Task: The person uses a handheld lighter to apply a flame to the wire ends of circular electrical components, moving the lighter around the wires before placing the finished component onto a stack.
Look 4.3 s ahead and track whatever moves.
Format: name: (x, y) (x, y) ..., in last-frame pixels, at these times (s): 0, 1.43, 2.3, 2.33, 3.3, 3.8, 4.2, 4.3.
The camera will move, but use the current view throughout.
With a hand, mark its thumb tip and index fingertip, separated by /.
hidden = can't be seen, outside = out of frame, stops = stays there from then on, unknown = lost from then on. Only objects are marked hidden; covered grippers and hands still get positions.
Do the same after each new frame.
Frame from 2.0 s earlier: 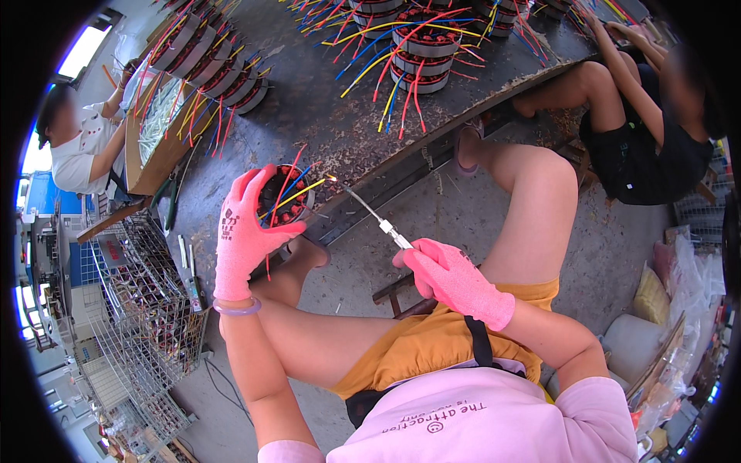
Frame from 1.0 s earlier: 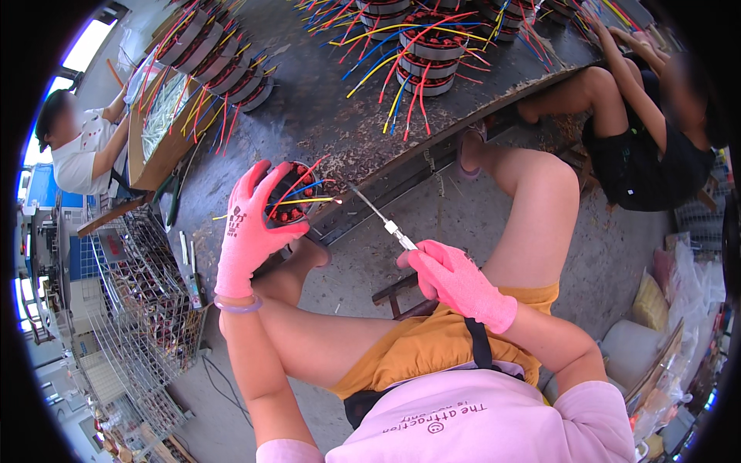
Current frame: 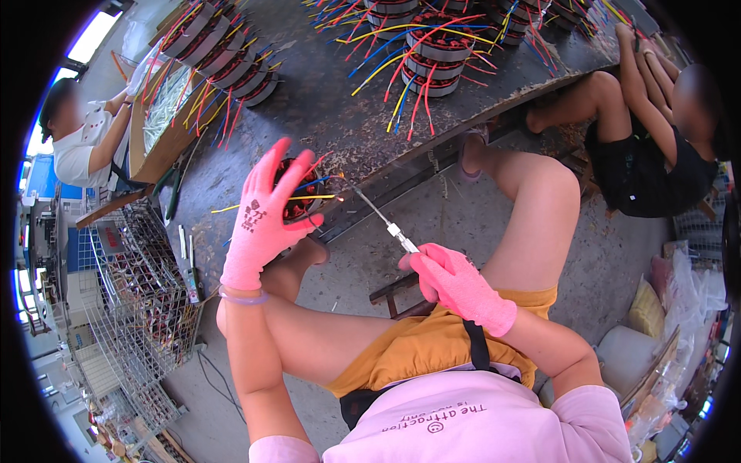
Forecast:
left hand: (310, 219)/(307, 157) (293, 223)/(280, 161) (300, 225)/(282, 161) stops

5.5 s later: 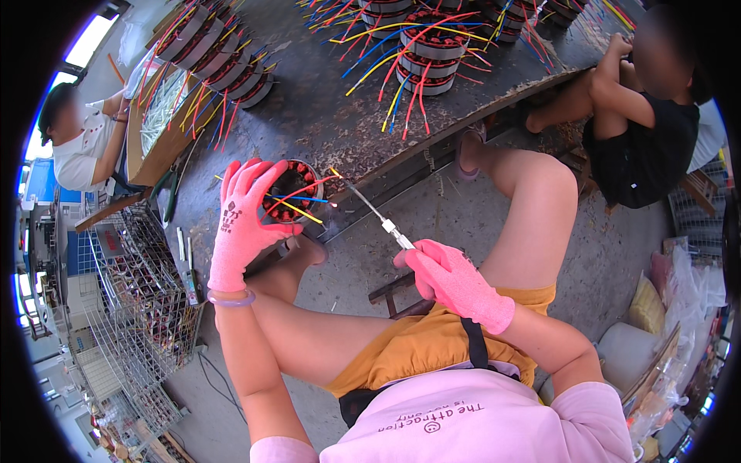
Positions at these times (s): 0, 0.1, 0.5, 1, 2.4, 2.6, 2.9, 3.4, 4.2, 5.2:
handheld gas torch lighter with thin metal nozzle: (397, 235) (397, 235) (398, 236) (398, 237) (396, 238) (399, 237) (398, 237) (398, 238) (401, 237) (469, 173)
round stator with colored wires: (289, 191) (290, 191) (289, 190) (290, 190) (289, 189) (289, 189) hidden hidden (292, 191) (158, 25)
right hand: (411, 255)/(402, 269) (412, 254)/(402, 270) (413, 255)/(403, 271) (413, 256)/(404, 272) (411, 256)/(402, 273) (411, 257)/(403, 271) (411, 257)/(403, 272) (411, 257)/(403, 271) (415, 256)/(405, 271) (491, 206)/(464, 217)

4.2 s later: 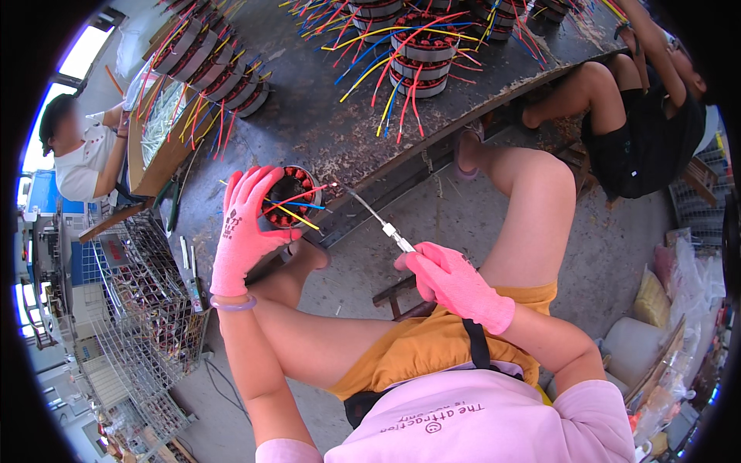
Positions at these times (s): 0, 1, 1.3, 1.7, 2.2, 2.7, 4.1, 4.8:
handheld gas torch lighter with thin metal nozzle: (398, 238) (461, 172) (462, 163) (497, 147) (524, 124) (543, 101) (543, 79) (536, 66)
round stator with colored wires: (289, 197) (152, 39) (163, 41) (164, 44) (178, 49) (177, 45) (179, 32) (189, 20)
stack of wired stators: (213, 65) (213, 65) (213, 65) (213, 65) (221, 78) (219, 72) (215, 62) (227, 57)
left hand: (292, 231)/(279, 170) (164, 52)/(147, 35) (168, 56)/(154, 37) (231, 116)/(201, 107) (273, 88)/(222, 121) (267, 87)/(229, 97) (273, 73)/(230, 91) (255, 89)/(234, 74)
right hand: (412, 258)/(403, 272) (484, 205)/(458, 216) (483, 192)/(460, 209) (517, 179)/(488, 191) (542, 158)/(512, 167) (561, 130)/(531, 139) (569, 112)/(528, 120) (556, 93)/(523, 105)

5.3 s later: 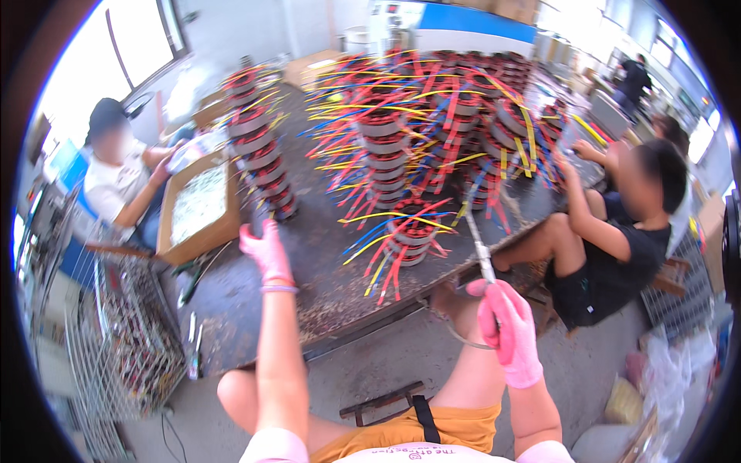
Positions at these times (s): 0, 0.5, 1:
handheld gas torch lighter with thin metal nozzle: (485, 263) (473, 266) (485, 244)
round stator with colored wires: (247, 122) (224, 122) (239, 116)
stack of wired stators: (269, 177) (246, 179) (255, 165)
left hand: (272, 219)/(247, 224) (277, 190)/(269, 209) (260, 183)/(262, 205)
right hand: (492, 286)/(470, 291) (486, 285)/(465, 290) (494, 264)/(473, 270)

